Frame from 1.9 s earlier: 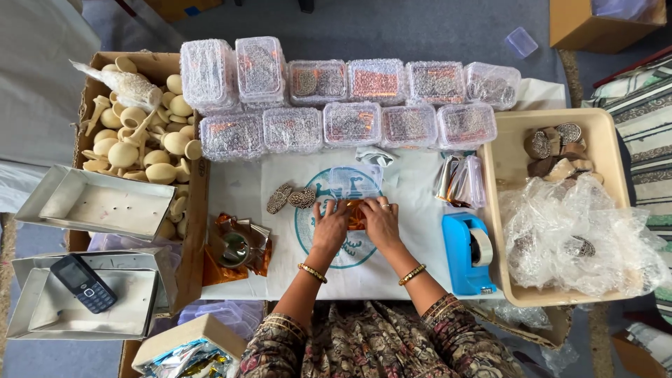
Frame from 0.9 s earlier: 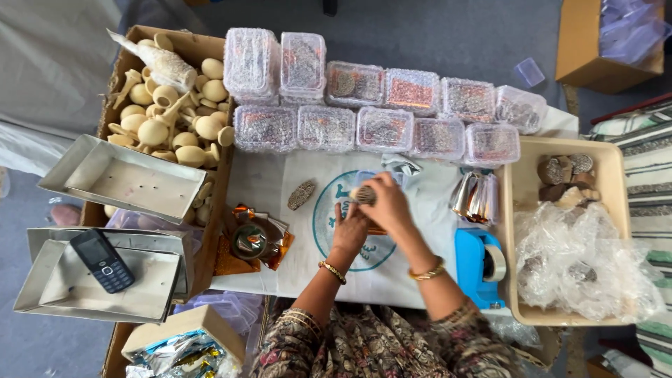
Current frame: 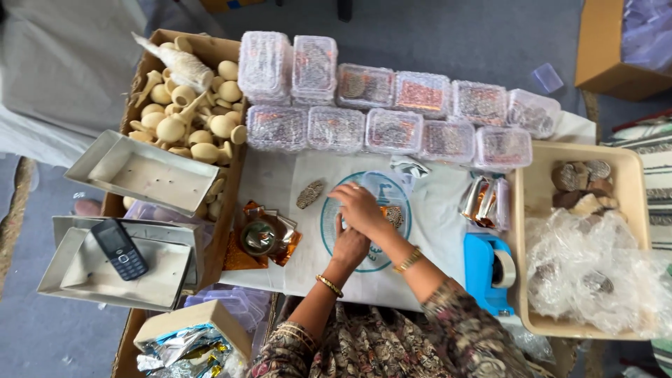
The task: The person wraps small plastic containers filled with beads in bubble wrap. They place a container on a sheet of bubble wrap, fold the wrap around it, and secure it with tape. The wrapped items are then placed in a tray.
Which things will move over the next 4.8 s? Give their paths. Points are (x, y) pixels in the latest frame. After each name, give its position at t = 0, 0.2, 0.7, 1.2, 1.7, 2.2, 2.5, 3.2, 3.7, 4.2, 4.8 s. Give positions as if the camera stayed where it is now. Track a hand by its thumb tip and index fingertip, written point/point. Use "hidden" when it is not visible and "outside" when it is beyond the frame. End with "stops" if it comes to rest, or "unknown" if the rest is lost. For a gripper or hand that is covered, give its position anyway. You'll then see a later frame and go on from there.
small clear plastic container with hinged lid: (386, 216) (382, 215) (376, 221) (381, 217) (385, 222) (381, 226) (386, 229) (385, 229) (386, 231) (382, 230) (376, 227)
round carved wooden block: (393, 215) (393, 215) (393, 215) (393, 215) (393, 215) (388, 225) hidden hidden hidden (388, 230) (383, 227)
leaf-shaped carved wooden block: (311, 193) (305, 196) (372, 212) (374, 219) (374, 219) (372, 223) hidden hidden hidden (372, 228) (366, 224)
white and silver foil sheet: (410, 168) (410, 168) (410, 168) (410, 168) (405, 176) (391, 192) stops
left hand: (368, 237)/(369, 218) (373, 237)/(367, 215) (362, 242)/(367, 232) (354, 246)/(359, 235) (359, 218)/(348, 196) (368, 252)/(372, 229) (369, 242)/(375, 226) (364, 245)/(376, 229) (366, 253)/(374, 230) (367, 244)/(367, 215) (362, 239)/(348, 239)
right hand: (343, 206)/(330, 196) (317, 196)/(303, 190) (385, 215)/(373, 200) (398, 211)/(390, 195) (413, 195)/(414, 181) (390, 245)/(394, 234) (389, 248)/(393, 228) (391, 249)/(391, 219) (391, 252)/(396, 224) (410, 216)/(415, 207) (392, 239)/(399, 241)

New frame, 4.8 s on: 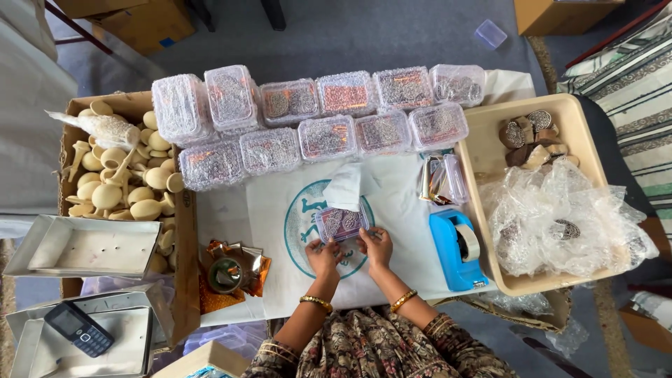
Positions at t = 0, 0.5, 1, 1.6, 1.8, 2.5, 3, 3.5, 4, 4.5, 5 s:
clear bubble wrap sheet: hidden hidden (569, 213) (569, 213) (562, 219) (548, 213) (552, 211) (555, 209) (513, 191) (383, 163) (341, 176)
dark round wooden printing block: (567, 230) (567, 230) (567, 230) (567, 230) (567, 230) (548, 231) (555, 241) stops
left hand: (332, 238)/(320, 241) (330, 239)/(319, 239) (334, 239)/(316, 231) (461, 253)/(465, 250) (513, 260)/(544, 251) (512, 246)/(518, 248) (526, 219)/(533, 193) (542, 207)/(537, 203) (473, 202)/(468, 203) (348, 203)/(337, 195) (321, 237)/(323, 225)
right hand: (359, 230)/(368, 230) (356, 229)/(368, 226) (464, 233)/(467, 234) (535, 242)/(543, 241) (531, 252)/(539, 246) (539, 231)/(553, 220) (544, 243)/(566, 225) (544, 243)/(558, 227) (538, 240)/(550, 230) (538, 233)/(555, 221) (488, 219)/(496, 213)

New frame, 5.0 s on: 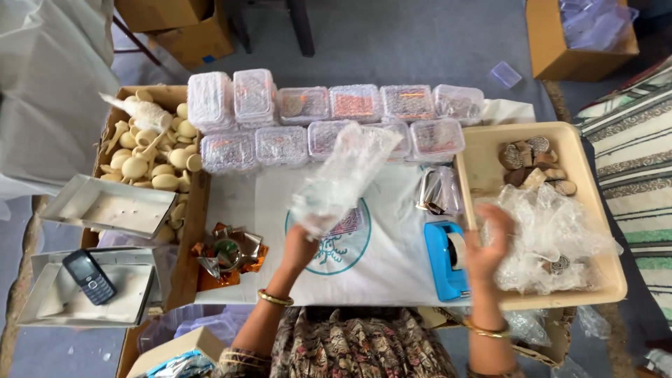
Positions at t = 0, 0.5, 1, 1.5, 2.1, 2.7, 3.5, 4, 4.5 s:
small clear plastic container with hinged lid: (342, 222) (342, 222) (342, 222) (342, 222) (342, 222) (334, 213) (362, 164) (338, 217) (328, 214)
white and silver foil sheet: (343, 185) (343, 185) (343, 185) (343, 185) (332, 184) (375, 173) stops
clear bubble wrap sheet: (344, 176) (336, 226) (340, 233) (338, 235) (334, 243) (339, 246) (327, 217) (329, 217) (325, 212)
left hand: (319, 228)/(322, 217) (290, 260)/(303, 254) (338, 234)/(342, 213) (338, 261)/(351, 241) (332, 296)/(342, 270) (333, 298)/(343, 272) (333, 235)/(336, 210) (316, 231)/(312, 208) (314, 230)/(306, 208)
right hand: (471, 217)/(477, 209) (377, 256)/(352, 242) (346, 269)/(346, 269) (354, 236)/(345, 235) (336, 197)/(330, 176) (347, 217)/(325, 195) (369, 190)/(353, 140) (348, 238)/(329, 198) (340, 233)/(318, 197)

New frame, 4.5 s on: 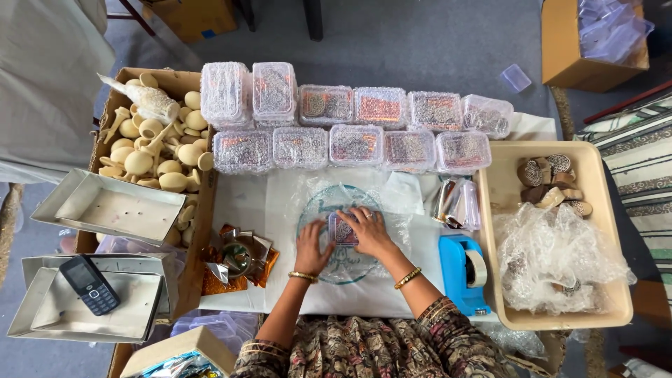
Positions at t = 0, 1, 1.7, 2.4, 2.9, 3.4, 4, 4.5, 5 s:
clear bubble wrap sheet: (344, 226) (342, 229) (341, 214) (341, 210) (345, 211) stops
left hand: (333, 244)/(326, 221) (347, 278)/(355, 264) (325, 237)/(329, 235) (317, 214)/(319, 214) (341, 211)/(346, 204) (353, 216)/(355, 213) (344, 199)/(340, 194) (356, 203)/(350, 205) (345, 220)/(346, 206)
right hand: (358, 248)/(339, 210) (351, 254)/(334, 213) (366, 271)/(363, 237) (367, 214)/(370, 210) (363, 215)/(364, 211) (364, 216)/(364, 209) (368, 214)/(368, 209) (361, 216)/(365, 211) (361, 212)/(365, 207)

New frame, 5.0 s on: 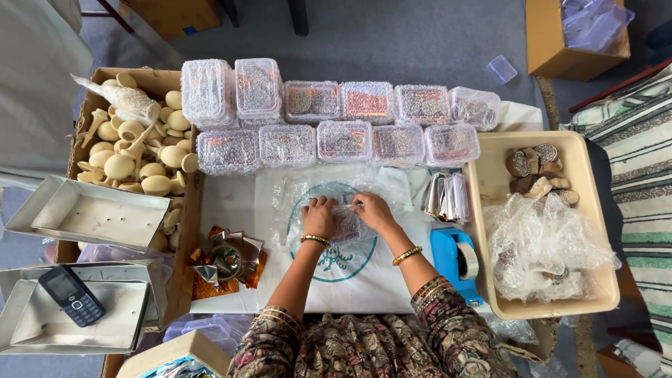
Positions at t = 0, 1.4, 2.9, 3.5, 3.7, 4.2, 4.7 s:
small clear plastic container with hinged lid: (342, 225) (333, 225) (328, 229) (330, 232) (328, 228) (338, 230) (344, 228)
clear bubble wrap sheet: (338, 210) (331, 217) (330, 224) (332, 225) (332, 221) (339, 225) (345, 225)
left hand: (336, 218)/(336, 204) (342, 239)/(352, 226) (325, 259)/(328, 247) (318, 227)/(305, 215) (317, 229)/(296, 214) (325, 246)/(338, 230) (350, 238)/(358, 222)
right hand: (351, 209)/(355, 204) (345, 216)/(340, 215) (346, 231)/(335, 224) (341, 232)/(342, 230) (342, 237)/(337, 232) (345, 237)/(337, 230) (377, 233)/(390, 224)

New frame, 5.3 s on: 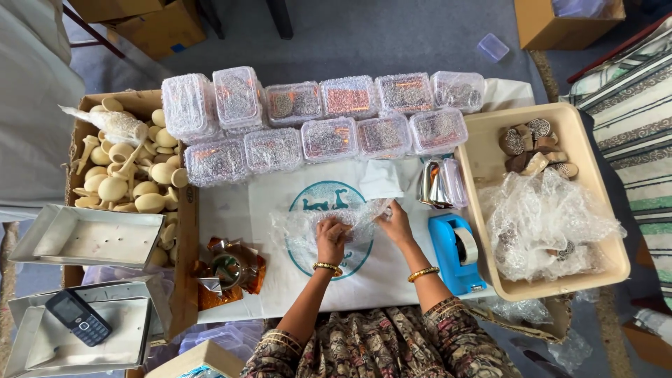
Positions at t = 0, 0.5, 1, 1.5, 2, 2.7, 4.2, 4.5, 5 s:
left hand: (343, 235)/(349, 227) (346, 236)/(350, 231) (346, 235)/(351, 231) (344, 236)/(349, 233) (346, 234)/(349, 231) (349, 237)/(360, 217) (375, 233)/(375, 227) (377, 232)/(374, 225) (368, 231)/(361, 205)
right hand: (378, 212)/(383, 202) (385, 203)/(386, 199) (387, 195)/(381, 186) (389, 201)/(390, 193) (382, 192)/(380, 191) (394, 202)/(394, 195) (382, 228)/(386, 222) (386, 221)/(389, 213) (385, 209)/(372, 202)

